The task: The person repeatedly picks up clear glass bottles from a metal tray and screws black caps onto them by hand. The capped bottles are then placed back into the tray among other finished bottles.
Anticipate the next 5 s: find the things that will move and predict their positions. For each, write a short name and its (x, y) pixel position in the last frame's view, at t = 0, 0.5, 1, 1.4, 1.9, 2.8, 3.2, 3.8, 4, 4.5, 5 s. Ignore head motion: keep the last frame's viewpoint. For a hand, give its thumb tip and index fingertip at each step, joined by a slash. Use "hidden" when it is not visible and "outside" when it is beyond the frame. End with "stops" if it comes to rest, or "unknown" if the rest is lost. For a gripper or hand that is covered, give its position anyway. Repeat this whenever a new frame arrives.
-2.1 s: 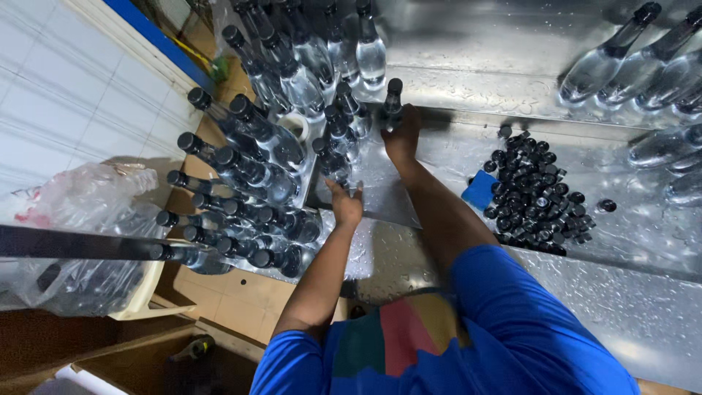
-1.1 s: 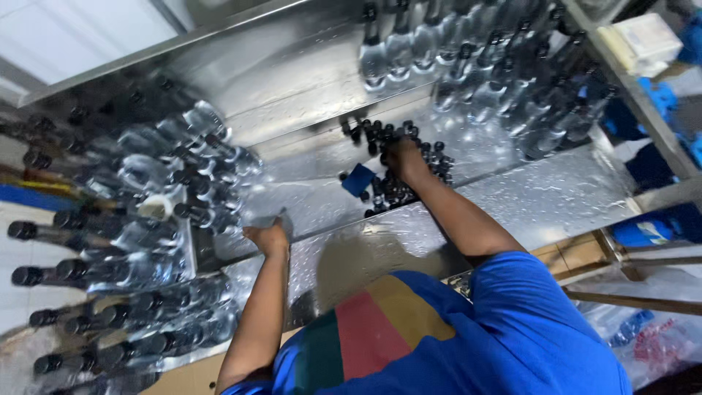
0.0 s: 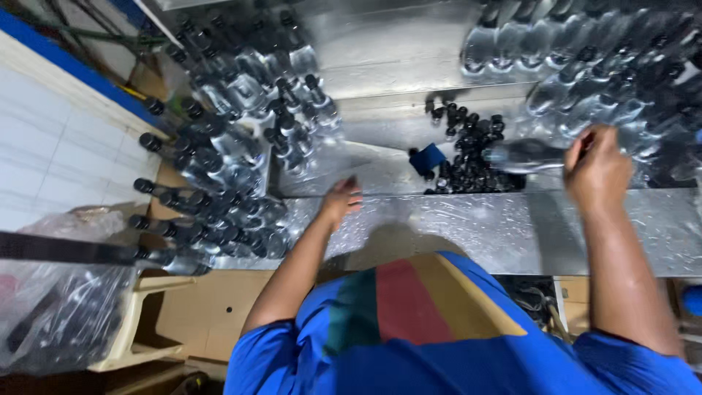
clear glass bottle: (532, 157) (360, 184) (354, 187) (368, 192) (370, 211) (316, 130) stops
clear glass bottle: hidden hidden hidden hidden hidden hidden hidden (618, 105) (603, 104) (450, 163) (350, 197)
black bottle cap: hidden (406, 162) (399, 171) (395, 185) (396, 189) (295, 104) stops
left hand: (359, 175)/(359, 174) (323, 179)/(328, 182) (314, 182)/(320, 179) (359, 222)/(351, 193) (342, 239)/(357, 241) (348, 257)/(330, 204) (339, 241)/(331, 207) (346, 254)/(326, 201) (344, 257)/(329, 202) (355, 181)/(369, 189) (318, 182)/(325, 197)
right hand: (577, 138)/(591, 129) (399, 175)/(401, 145) (389, 158)/(393, 160) (384, 184)/(398, 196) (386, 182)/(401, 202) (308, 126)/(318, 124) (419, 177)/(415, 170) (621, 73)/(641, 39) (622, 74)/(628, 71) (496, 143)/(498, 143) (393, 182)/(403, 166)

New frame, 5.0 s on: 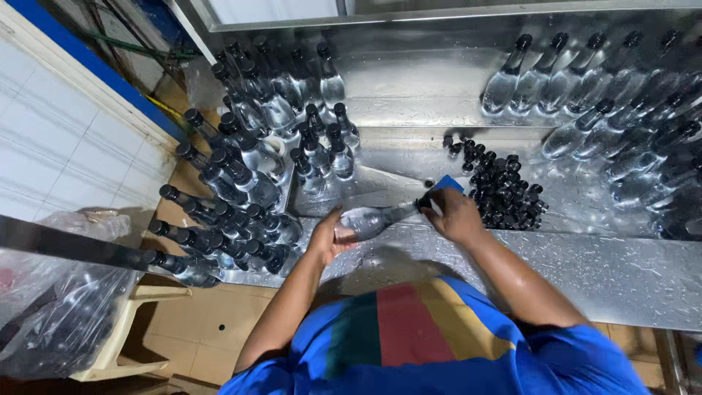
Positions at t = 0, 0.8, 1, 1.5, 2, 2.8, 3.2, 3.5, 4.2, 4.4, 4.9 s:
clear glass bottle: (373, 221) (391, 224) (384, 220) (332, 177) stops
clear glass bottle: hidden hidden hidden hidden hidden (567, 135) (542, 137) (408, 212) (379, 225) (374, 209) (376, 223)
black bottle cap: (426, 202) (422, 213) (414, 184) (324, 155) hidden hidden hidden (323, 154) stops
black bottle cap: hidden hidden hidden hidden hidden hidden hidden hidden (426, 223) (420, 211) (404, 218)
left hand: (344, 202)/(346, 218) (399, 253)/(387, 237) (359, 256)/(385, 254) (357, 247)/(358, 216) (366, 218)/(367, 220) (394, 218)/(392, 222) (382, 220)/(373, 231) (374, 193)/(376, 204) (343, 205)/(353, 219) (345, 203)/(341, 199) (362, 253)/(360, 227)
right hand: (418, 210)/(429, 196) (410, 211)/(426, 224) (406, 180)/(422, 200) (293, 168)/(313, 151) (425, 196)/(438, 193) (594, 98)/(604, 71) (556, 124)/(562, 108) (453, 197)/(451, 200) (421, 225)/(413, 211) (422, 203)/(411, 206) (396, 214)/(404, 230)

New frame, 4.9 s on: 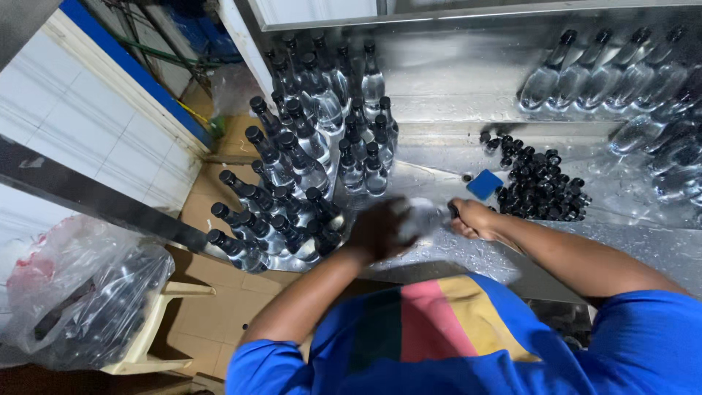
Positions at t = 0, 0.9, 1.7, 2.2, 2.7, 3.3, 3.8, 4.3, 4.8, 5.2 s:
clear glass bottle: (419, 217) (359, 188) (351, 189) stops
clear glass bottle: hidden hidden hidden hidden (688, 171) (481, 199) (412, 208) (402, 206) (415, 208) (420, 197)
black bottle cap: hidden hidden hidden hidden hidden hidden (469, 188) (456, 180) (467, 194) (467, 185)
left hand: (417, 242)/(412, 217) (389, 238)/(386, 220) (448, 231)/(440, 208) (447, 234)/(441, 211) (443, 234)/(433, 206) (425, 181)/(425, 197) (391, 196)/(390, 212) (373, 197)/(379, 208) (398, 195)/(395, 201) (415, 199)/(398, 185)
right hand: (444, 206)/(454, 222) (344, 178)/(357, 150) (487, 210)/(487, 214) (684, 154)/(685, 160) outside (552, 175)/(547, 166) (460, 191)/(472, 193) (458, 200)/(456, 178) (460, 174)/(455, 185) (463, 176)/(465, 196)

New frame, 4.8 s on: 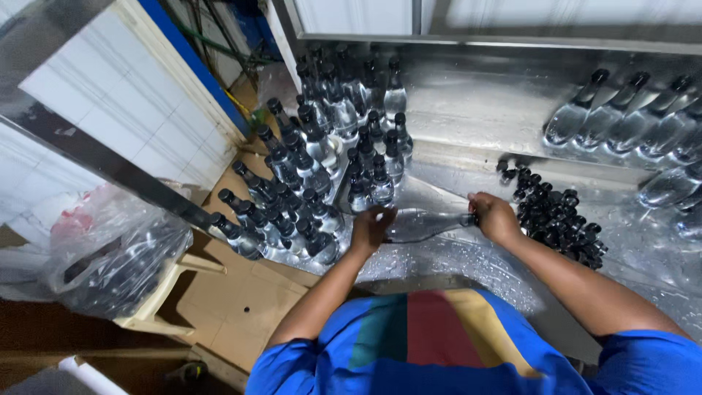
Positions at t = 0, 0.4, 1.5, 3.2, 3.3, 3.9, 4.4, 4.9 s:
clear glass bottle: (420, 225) (427, 215) hidden (414, 110) stops
clear glass bottle: hidden hidden hidden hidden hidden (587, 127) (556, 128) (413, 246)
left hand: (402, 209)/(400, 214) (417, 216)/(404, 199) (392, 304)/(400, 252) (383, 299)/(398, 241) (383, 298)/(397, 240) (381, 295)/(395, 239) (380, 266)/(394, 236) (408, 239)/(398, 229)
right hand: (469, 198)/(463, 208) (473, 201)/(471, 221) unknown

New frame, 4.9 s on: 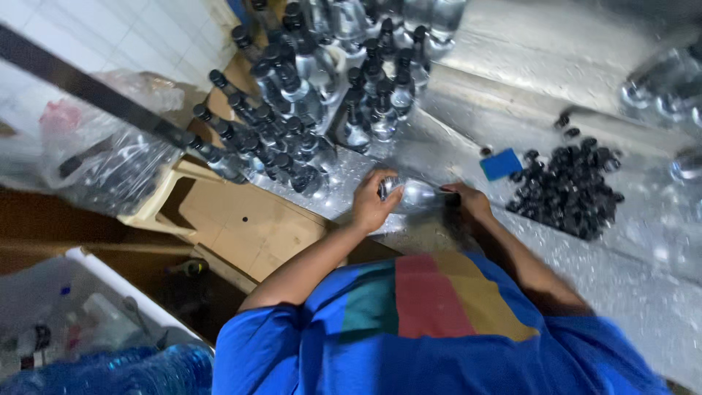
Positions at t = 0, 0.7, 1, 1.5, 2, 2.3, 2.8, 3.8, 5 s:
clear glass bottle: (412, 193) (388, 189) (389, 191) (356, 165) (380, 120) stops
clear glass bottle: hidden hidden hidden hidden hidden hidden outside (597, 237) (381, 205)
left hand: (408, 188)/(399, 174) (348, 174)/(352, 174) (357, 216)/(356, 177) (348, 223)/(367, 203) (368, 233)/(381, 217) (386, 220)/(397, 209) (430, 204)/(435, 190) (425, 202)/(430, 196) (356, 192)/(358, 185)
right hand: (456, 183)/(444, 193) (445, 172)/(450, 180) (452, 187)/(441, 208) (326, 151)/(338, 147) (388, 122)/(405, 115) (511, 180)/(512, 182) outside (634, 233)/(648, 243) (449, 191)/(448, 213)

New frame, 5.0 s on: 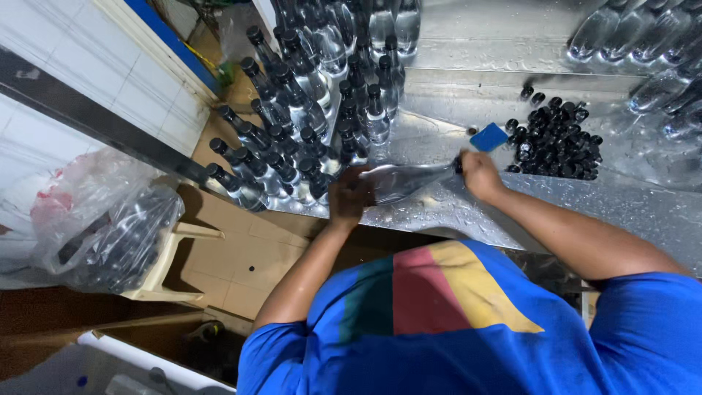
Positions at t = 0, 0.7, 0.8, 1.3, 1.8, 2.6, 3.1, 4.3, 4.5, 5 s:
clear glass bottle: (400, 181) (354, 195) (352, 197) (350, 185) stops
clear glass bottle: hidden hidden hidden hidden (677, 70) (663, 76) (486, 166) (448, 164) (447, 168) (441, 144)
black bottle cap: hidden hidden hidden hidden hidden hidden hidden hidden (513, 160) (465, 94)
left hand: (374, 178)/(374, 171) (384, 206)/(347, 183) (379, 205)/(341, 181) (374, 218)/(338, 200) (434, 194)/(429, 178) (432, 178)/(427, 169) (436, 146)/(452, 166) (425, 152)/(421, 158) (421, 146)/(414, 158) (438, 175)/(416, 147)
right hand: (458, 149)/(463, 170) (334, 179)/(352, 180) (331, 181)/(348, 178) (425, 189)/(427, 171) (536, 141)/(534, 138) outside (538, 131)/(541, 127) (503, 128)/(487, 145) (491, 169)/(507, 151) (488, 101)/(497, 120)

